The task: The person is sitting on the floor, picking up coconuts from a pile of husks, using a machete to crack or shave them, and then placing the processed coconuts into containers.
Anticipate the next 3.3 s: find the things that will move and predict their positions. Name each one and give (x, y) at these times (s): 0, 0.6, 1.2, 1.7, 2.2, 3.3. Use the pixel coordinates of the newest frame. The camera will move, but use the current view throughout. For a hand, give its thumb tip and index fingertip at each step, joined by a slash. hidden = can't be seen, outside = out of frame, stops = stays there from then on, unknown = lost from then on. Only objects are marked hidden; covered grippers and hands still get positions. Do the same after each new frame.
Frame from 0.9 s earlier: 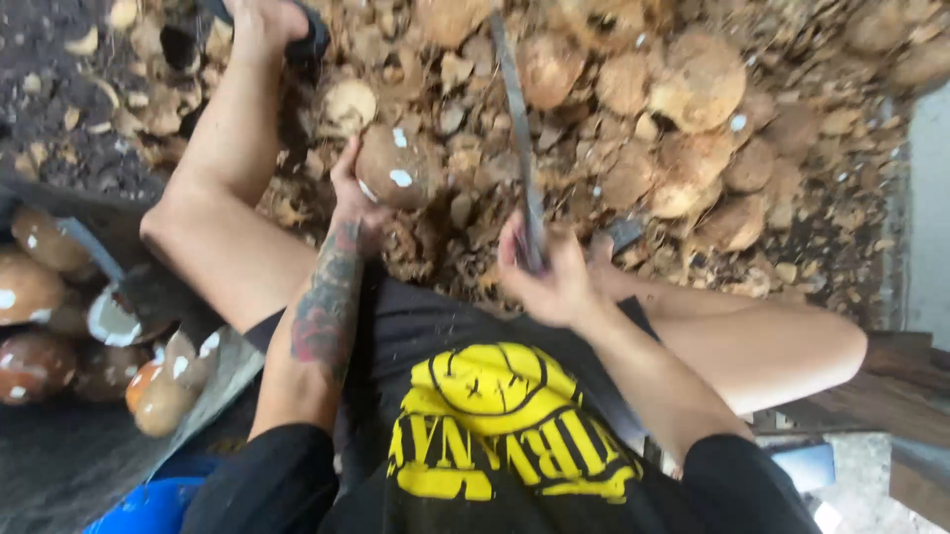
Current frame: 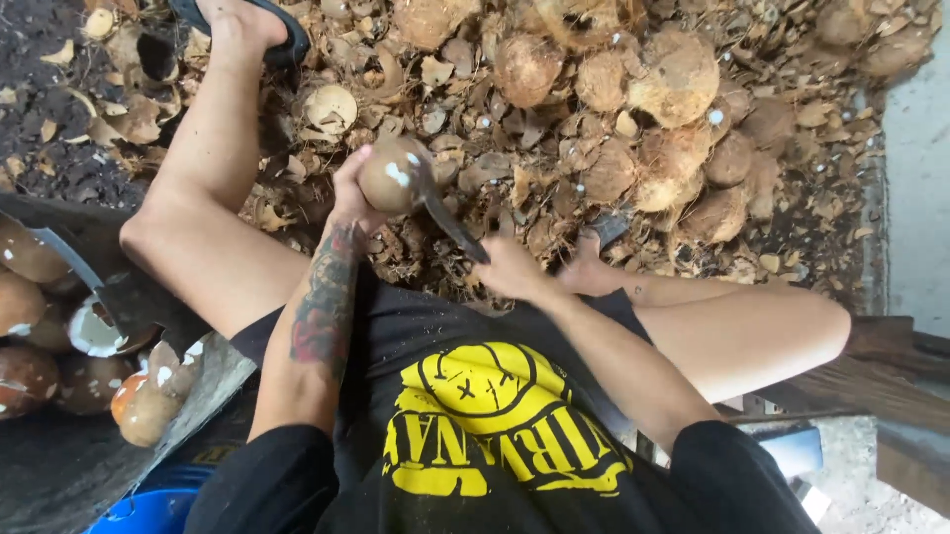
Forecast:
shelled brown coconut with white spots: (395, 175) (378, 155) (384, 151) (378, 150) (396, 177) (80, 318)
curved machete with black handle: (444, 217) (563, 135) (449, 197) (488, 157) (502, 167) (502, 167)
left hand: (373, 143)/(397, 145) (319, 138)/(361, 126) (334, 133)/(372, 130) (315, 134)/(360, 122) (363, 145)/(385, 139) outside/(27, 330)
right hand: (474, 265)/(479, 269) (471, 234)/(477, 227) (469, 258)/(471, 244) (490, 226)/(500, 220) (447, 183)/(456, 181) (72, 337)/(90, 281)

